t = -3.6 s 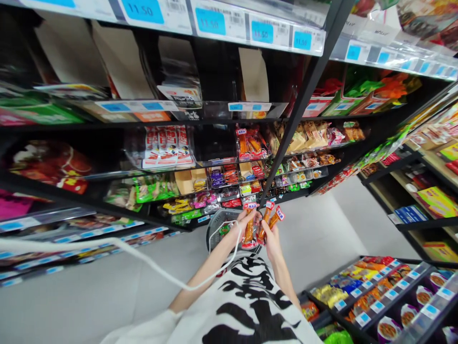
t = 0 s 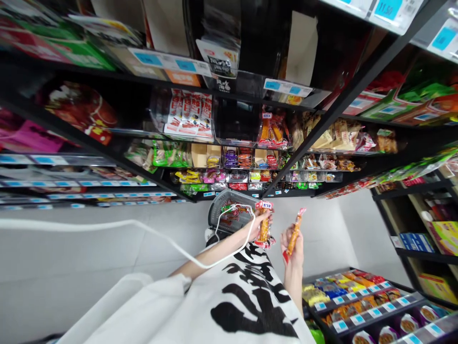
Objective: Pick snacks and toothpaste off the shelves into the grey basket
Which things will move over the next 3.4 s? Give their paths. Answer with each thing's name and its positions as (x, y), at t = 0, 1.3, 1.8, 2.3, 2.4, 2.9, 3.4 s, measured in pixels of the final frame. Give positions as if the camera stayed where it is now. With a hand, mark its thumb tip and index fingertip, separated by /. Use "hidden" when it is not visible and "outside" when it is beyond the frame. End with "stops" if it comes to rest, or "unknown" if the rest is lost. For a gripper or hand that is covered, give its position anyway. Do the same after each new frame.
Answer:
orange snack packet with red ends: (293, 237) (276, 160) hidden hidden hidden hidden hidden
left hand: (271, 212)/(270, 213) (243, 200)/(249, 195) (244, 216)/(247, 214) unknown
right hand: (288, 232)/(284, 224) (277, 165)/(278, 166) (265, 205)/(268, 205) (263, 247)/(264, 250) (258, 247)/(259, 251) (246, 250)/(244, 253) (244, 213)/(247, 209)

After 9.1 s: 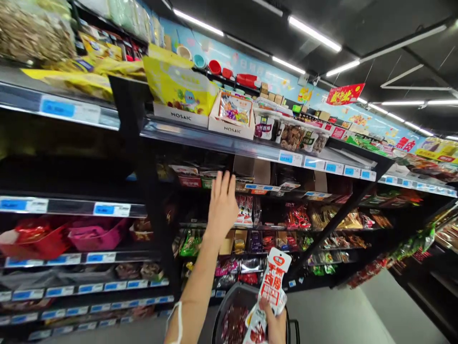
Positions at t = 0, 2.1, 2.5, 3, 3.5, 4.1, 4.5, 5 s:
long white and red snack packet: (273, 281) (261, 281) (268, 282) (241, 235) (244, 206) stops
small white and yellow snack packet: (257, 330) (269, 343) (272, 340) (276, 335) (273, 335) (280, 294) (271, 310) (274, 309)
left hand: (233, 194)/(235, 174) (261, 273)/(264, 270) (272, 284)/(266, 264) (246, 242)/(242, 233) (256, 241)/(256, 230) (272, 301)/(272, 297) (267, 285)/(273, 292) (274, 312)/(270, 298)
right hand: (263, 297)/(264, 297) (265, 311)/(263, 310) (274, 310)/(272, 318) (276, 329)/(276, 331) (273, 325)/(271, 321) (277, 306)/(277, 301) (280, 312)/(278, 305) (284, 305)/(291, 296)

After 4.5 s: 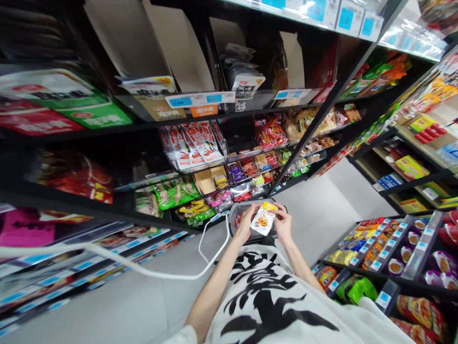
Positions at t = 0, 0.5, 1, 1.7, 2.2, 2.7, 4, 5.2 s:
left hand: (256, 204)/(263, 205) (267, 218)/(262, 209) (262, 218)/(262, 213) (228, 221)/(229, 216) (231, 234)/(230, 231) (247, 249)/(248, 246) (251, 233)/(249, 229) (257, 221)/(257, 218)
right hand: (272, 216)/(270, 212) (274, 211)/(279, 203) (271, 215)/(272, 210) (232, 179)/(229, 179) (226, 174)/(227, 176) (232, 187)/(230, 182) (260, 222)/(265, 219) (262, 215)/(264, 221)

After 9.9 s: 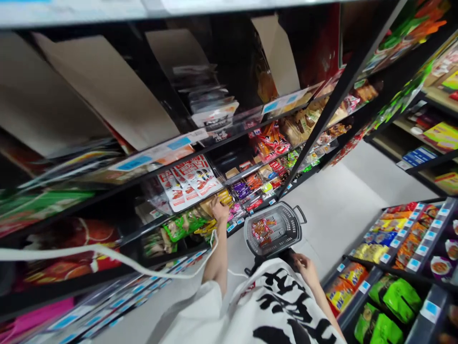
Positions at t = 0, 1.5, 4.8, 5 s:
bunch of orange snack packets with red ends: (263, 230) (263, 230) (377, 247) (380, 245)
left hand: (224, 203)/(223, 196) (264, 236)/(260, 229) unknown
right hand: (295, 257)/(292, 256) (284, 227)/(283, 224) (365, 241)/(357, 233) (369, 239)/(360, 235)

